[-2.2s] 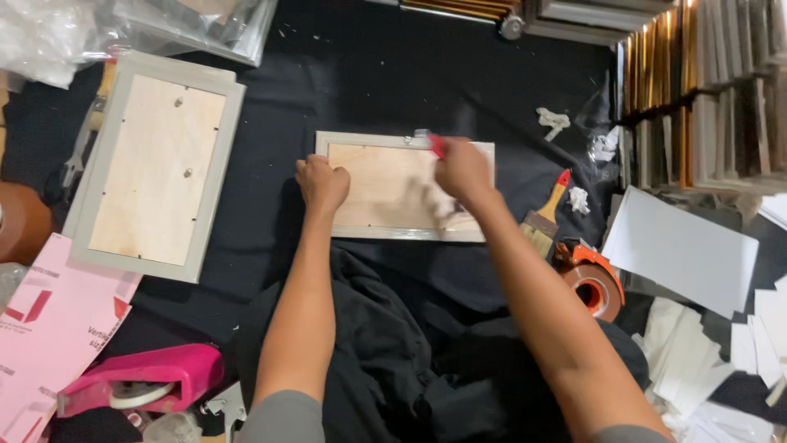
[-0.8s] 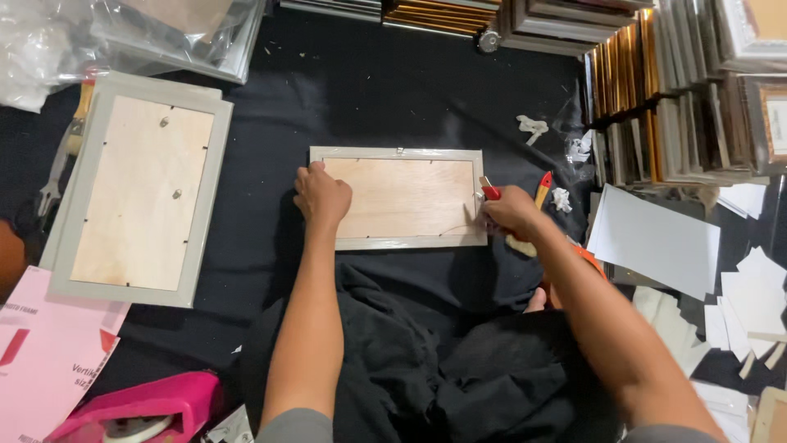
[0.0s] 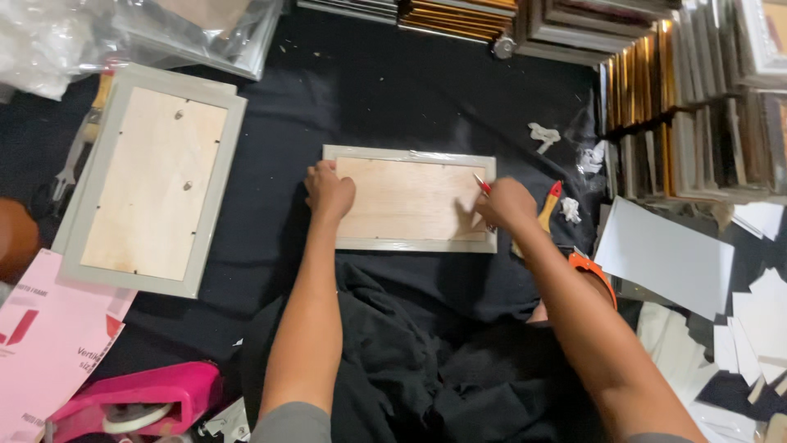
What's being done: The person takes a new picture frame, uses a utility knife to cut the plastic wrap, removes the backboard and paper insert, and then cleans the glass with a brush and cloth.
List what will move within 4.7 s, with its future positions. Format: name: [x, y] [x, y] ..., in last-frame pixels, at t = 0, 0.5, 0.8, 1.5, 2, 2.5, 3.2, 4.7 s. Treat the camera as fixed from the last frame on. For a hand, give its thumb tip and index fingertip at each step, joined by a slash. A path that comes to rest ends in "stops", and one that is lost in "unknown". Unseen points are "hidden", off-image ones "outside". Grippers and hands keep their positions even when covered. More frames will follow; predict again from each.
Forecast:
red utility knife: [487, 188] [418, 148] [526, 232] [522, 228] [526, 215] [508, 234] [505, 246] [515, 262]
purple cloth: [481, 218] [421, 182] [527, 254] [500, 278] [536, 278] [516, 273] [500, 269] [502, 262]
left hand: [344, 182]/[335, 169] [358, 173]/[340, 148] [418, 213]/[412, 172] [426, 238]/[414, 183] [429, 225]/[409, 176] [429, 222]/[409, 173] [432, 232]/[419, 176] [465, 245]/[471, 213]
right hand: [479, 202]/[486, 207] [414, 170]/[410, 167] [513, 213]/[510, 223] [525, 244]/[512, 213] [519, 209]/[532, 238] [500, 242]/[508, 243] [501, 243]/[507, 241] [502, 245]/[494, 240]

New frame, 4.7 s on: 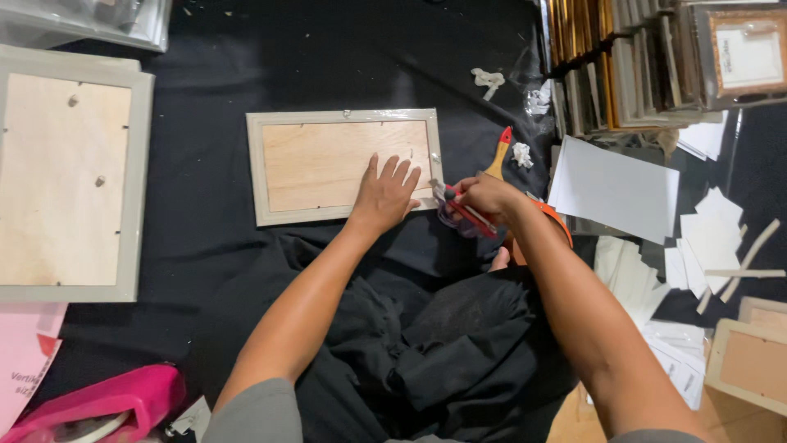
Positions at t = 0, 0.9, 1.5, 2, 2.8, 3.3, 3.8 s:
red utility knife: [470, 214] [446, 201] [439, 202] [438, 204] [431, 194] stops
purple cloth: [457, 217] [441, 221] hidden hidden hidden [473, 189] [473, 189]
left hand: [418, 204]/[419, 170] [418, 231]/[408, 158] [412, 212]/[407, 127] [414, 212]/[400, 129] [413, 212]/[401, 127] [412, 205]/[399, 129] [410, 197]/[405, 143]
right hand: [454, 199]/[447, 195] [435, 209]/[432, 199] [430, 208]/[437, 205] [425, 207]/[434, 206] [427, 197]/[429, 201] [425, 205]/[431, 199] [425, 202]/[430, 194]

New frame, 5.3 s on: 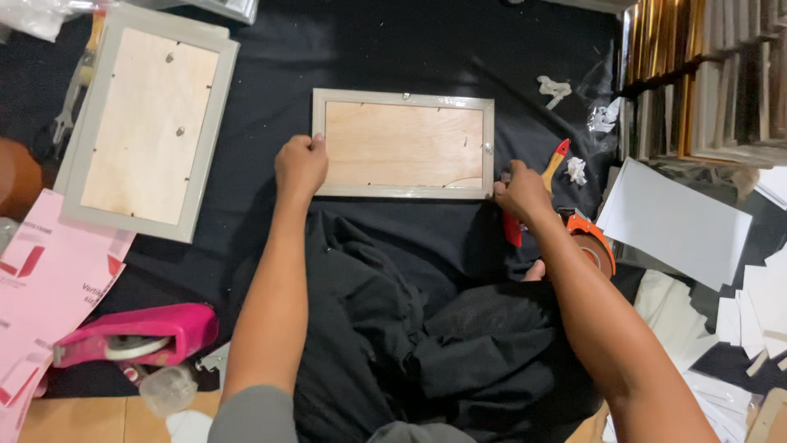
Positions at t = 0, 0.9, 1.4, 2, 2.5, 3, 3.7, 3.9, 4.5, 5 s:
left hand: [319, 138]/[317, 151] [338, 122]/[336, 133] [337, 118]/[344, 131] [328, 106]/[335, 119] [334, 105]/[344, 122] [347, 136]/[323, 135] [327, 129]/[320, 128] [324, 131]/[319, 128] [331, 133]/[320, 128] [436, 209]/[440, 178]
right hand: [498, 184]/[513, 165] [500, 184]/[515, 163] [459, 182]/[461, 160] [364, 138]/[351, 98] [364, 135]/[342, 92] [502, 174]/[497, 167] [485, 178]/[478, 167] [486, 177]/[481, 168] [487, 169]/[486, 167] [485, 164]/[485, 165]

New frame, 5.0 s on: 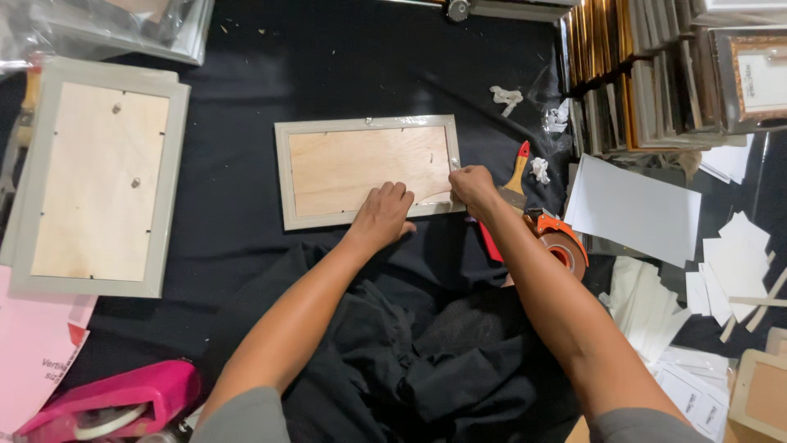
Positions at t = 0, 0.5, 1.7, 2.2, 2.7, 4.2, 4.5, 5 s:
left hand: [410, 229]/[409, 198] [417, 217]/[416, 207] [417, 200]/[418, 177] [416, 202]/[415, 179] [420, 204]/[411, 178] [345, 160]/[314, 142] [296, 177]/[260, 171] [343, 227]/[326, 200]
right hand: [451, 178]/[451, 178] [449, 178]/[447, 176] [442, 186]/[441, 181] [435, 174]/[442, 175] stops

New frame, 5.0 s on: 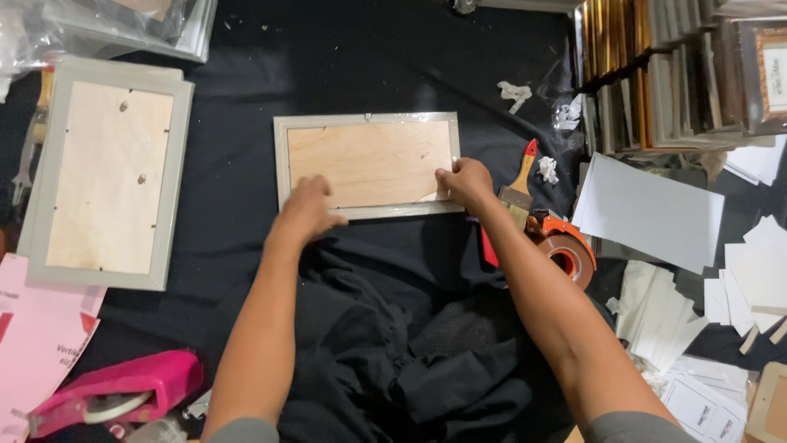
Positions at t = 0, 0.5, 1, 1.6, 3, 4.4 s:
plywood backboard: [369, 164] [369, 160] [369, 161] [369, 163] [401, 134] [381, 115]
left hand: [342, 223]/[326, 196] [342, 226]/[336, 206] [343, 227]/[338, 210] [288, 178]/[275, 173] [290, 165]/[267, 165] [304, 147]/[303, 131]
right hand: [436, 171]/[450, 172] [433, 173]/[450, 175] [434, 174]/[451, 174] [444, 168]/[446, 169] [481, 142]/[482, 144] [467, 111]/[464, 122]

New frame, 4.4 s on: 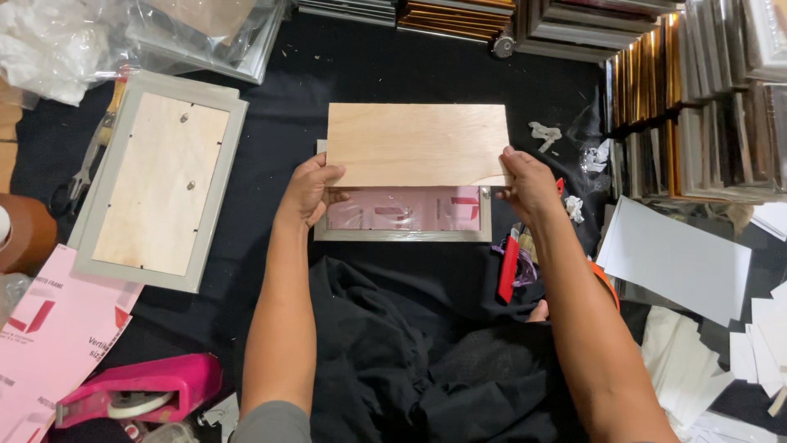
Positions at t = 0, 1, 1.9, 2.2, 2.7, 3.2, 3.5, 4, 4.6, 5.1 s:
plywood backboard: [418, 145] [397, 86] stops
pink paper insert: [403, 207] [403, 207] [403, 207] [403, 207] [403, 207] [403, 207] [403, 207] [403, 207] [408, 194] [409, 191]
clear plastic wrap piece: [403, 212] [403, 212] [421, 202] [428, 189] [423, 195] [419, 193] [419, 199] [465, 185] [527, 173] [583, 165]
left hand: [346, 169]/[346, 154] [344, 168]/[325, 159] [389, 195]/[358, 161] [368, 183]/[347, 169] [337, 169]/[320, 165] [384, 211]/[360, 206] [384, 209]/[375, 211] [404, 194]/[386, 180] [404, 225]/[340, 204] [403, 223]/[349, 195]
right hand: [502, 148]/[497, 157] [440, 212]/[453, 196] [442, 219]/[446, 214] [448, 207]/[452, 208] [419, 221]/[420, 206] [430, 222]/[435, 221] [419, 229]/[426, 214] [487, 194]/[479, 186] [542, 178]/[583, 142] [499, 180]/[521, 149]

